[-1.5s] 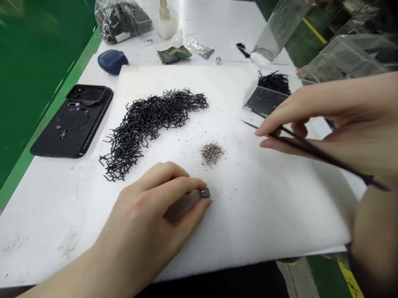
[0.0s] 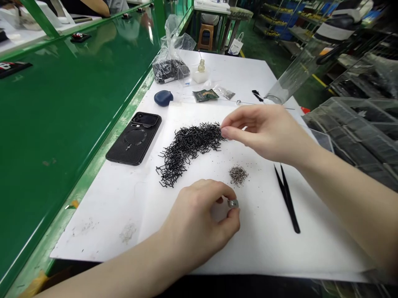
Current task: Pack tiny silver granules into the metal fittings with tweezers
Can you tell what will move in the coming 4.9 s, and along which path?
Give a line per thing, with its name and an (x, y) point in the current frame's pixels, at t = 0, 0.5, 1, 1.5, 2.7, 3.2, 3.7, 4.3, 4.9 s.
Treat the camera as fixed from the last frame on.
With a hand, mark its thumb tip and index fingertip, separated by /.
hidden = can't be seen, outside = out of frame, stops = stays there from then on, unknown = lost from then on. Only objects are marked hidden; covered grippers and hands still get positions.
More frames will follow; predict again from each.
small silver metal fitting: (233, 203) (233, 189) (231, 184) (232, 180) (233, 185) stops
thin bent black piece: (223, 132) (257, 164) (258, 179) (252, 181) (248, 184) (248, 185) (250, 187) stops
left hand: (229, 209)/(237, 207) (240, 204)/(245, 183) (244, 200)/(240, 179) (246, 191)/(236, 172) (248, 195)/(236, 176) (252, 194)/(241, 178) (255, 199)/(240, 182) (253, 199)/(240, 182) (252, 203)/(239, 181)
right hand: (222, 133)/(222, 133) (251, 168)/(266, 163) (250, 184)/(256, 180) (247, 182)/(246, 175) (248, 180)/(245, 171) (247, 182)/(252, 176) (248, 186)/(259, 188) (246, 186)/(258, 190) (245, 188)/(257, 189)

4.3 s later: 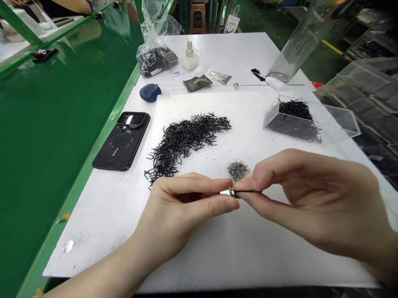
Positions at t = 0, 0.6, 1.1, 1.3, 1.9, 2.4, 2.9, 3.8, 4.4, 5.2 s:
black tweezers: (309, 209) (309, 209) (309, 209) (309, 209) (309, 209) (309, 209) (309, 209) (309, 209) (346, 207) (293, 155)
small silver metal fitting: (228, 193) (227, 193) (227, 189) (224, 189) (236, 215) (236, 215) (236, 215) (233, 213) (236, 213) (236, 215)
thin bent black piece: (248, 192) (248, 191) (248, 188) (268, 162) (259, 167) (254, 173) (256, 172) hidden hidden hidden
left hand: (252, 206)/(233, 187) (251, 210)/(232, 185) (248, 210)/(232, 171) (242, 203)/(246, 190) (239, 215)/(250, 190) (222, 208)/(269, 180) (215, 196)/(267, 177) (224, 218)/(252, 211) (227, 214)/(238, 213) (222, 210)/(239, 210)
right hand: (243, 189)/(255, 198) (243, 191)/(253, 196) (239, 192)/(261, 192) (246, 172)/(279, 156) (245, 171)/(271, 153) (241, 178)/(272, 165) (242, 176)/(275, 171) (320, 98)/(319, 98) (285, 176)/(287, 167) (253, 165)/(256, 168)

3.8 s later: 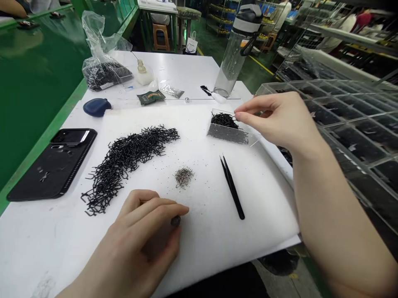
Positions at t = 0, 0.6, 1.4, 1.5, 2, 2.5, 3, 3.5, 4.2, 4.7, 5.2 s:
black tweezers: (233, 187) (232, 191) (217, 157) (215, 158) (215, 167) (217, 168) (206, 177) (203, 195) (205, 195) (200, 189) (204, 190)
small silver metal fitting: (176, 221) (180, 220) (180, 222) (179, 221) (179, 222) (180, 223) (184, 219) stops
left hand: (172, 229)/(191, 215) (174, 223)/(181, 220) (170, 221)/(181, 217) (175, 217)/(179, 217) (188, 217)/(180, 220) (169, 223)/(179, 224) (189, 210)/(186, 209) (180, 210)/(182, 224) (177, 213)/(183, 224) (183, 213)/(184, 223) (181, 217)/(185, 225)
right hand: (237, 115)/(235, 115) (218, 179)/(220, 171) (190, 173)/(192, 175) (189, 176)/(193, 179) (194, 184)/(193, 185) (196, 183)/(191, 186) (190, 189)/(190, 191) (182, 219)/(184, 221) (188, 217)/(188, 219) (188, 206)/(184, 210) (189, 213)/(184, 215)

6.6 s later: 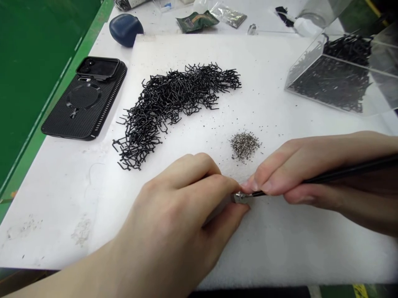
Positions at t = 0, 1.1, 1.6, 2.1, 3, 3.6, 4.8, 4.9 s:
left hand: (231, 192)/(237, 208) (244, 194)/(240, 204) (239, 191)/(237, 204) (227, 191)/(238, 202) (266, 183)/(256, 175) (229, 191)/(238, 203) (225, 193)/(237, 205) (225, 193)/(235, 203)

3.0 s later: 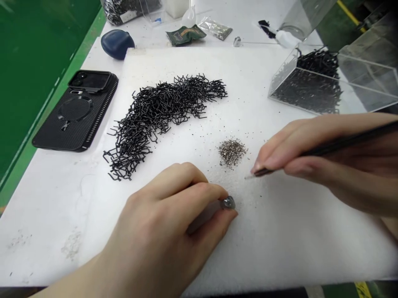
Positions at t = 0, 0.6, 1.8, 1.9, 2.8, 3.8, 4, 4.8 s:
black tweezers: hidden (312, 190) hidden (309, 190) (305, 189) (344, 146) (324, 159) (319, 188)
left hand: (252, 188)/(243, 181) (219, 198)/(227, 209) (214, 199)/(226, 211) (215, 199)/(225, 209) (218, 197)/(227, 210) (214, 197)/(226, 200) (215, 198)/(228, 196) (224, 203)/(231, 199)
right hand: (260, 172)/(262, 177) (253, 215)/(246, 219) (252, 213)/(243, 219) (253, 216)/(245, 221) (248, 211)/(243, 220) (291, 127)/(278, 135) (309, 142)/(290, 146) (187, 117)/(190, 106)

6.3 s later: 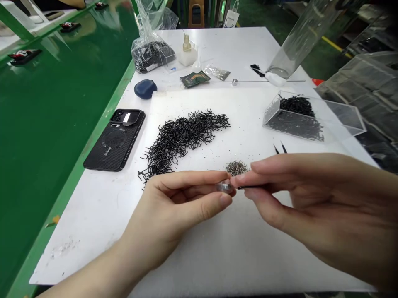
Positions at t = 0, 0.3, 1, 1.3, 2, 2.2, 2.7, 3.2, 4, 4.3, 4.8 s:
small silver metal fitting: (225, 188) (226, 189) (227, 189) (227, 190) (228, 192) (229, 196) (229, 199) (229, 200) (226, 195) (239, 226) hidden
thin bent black piece: (250, 187) (242, 187) (245, 189) (245, 189) (247, 192) (248, 195) (244, 199) (247, 198) (267, 173) (267, 177) (259, 177)
left hand: (245, 206)/(234, 175) (245, 208)/(232, 179) (247, 207)/(234, 178) (245, 205)/(232, 178) (247, 207)/(232, 182) (255, 213)/(235, 189) (259, 221)/(238, 197) (255, 222)/(234, 195) (251, 214)/(244, 192) (248, 224)/(250, 238) (238, 210)/(269, 190)
right hand: (243, 190)/(247, 177) (245, 193)/(245, 206) (242, 186)/(238, 191) (257, 181)/(246, 191) (250, 183)/(252, 192) (251, 185)/(251, 196) (248, 193)/(249, 212) (245, 194)/(247, 212) (248, 179)/(284, 162) (248, 178)/(294, 171) (249, 175)/(269, 160)

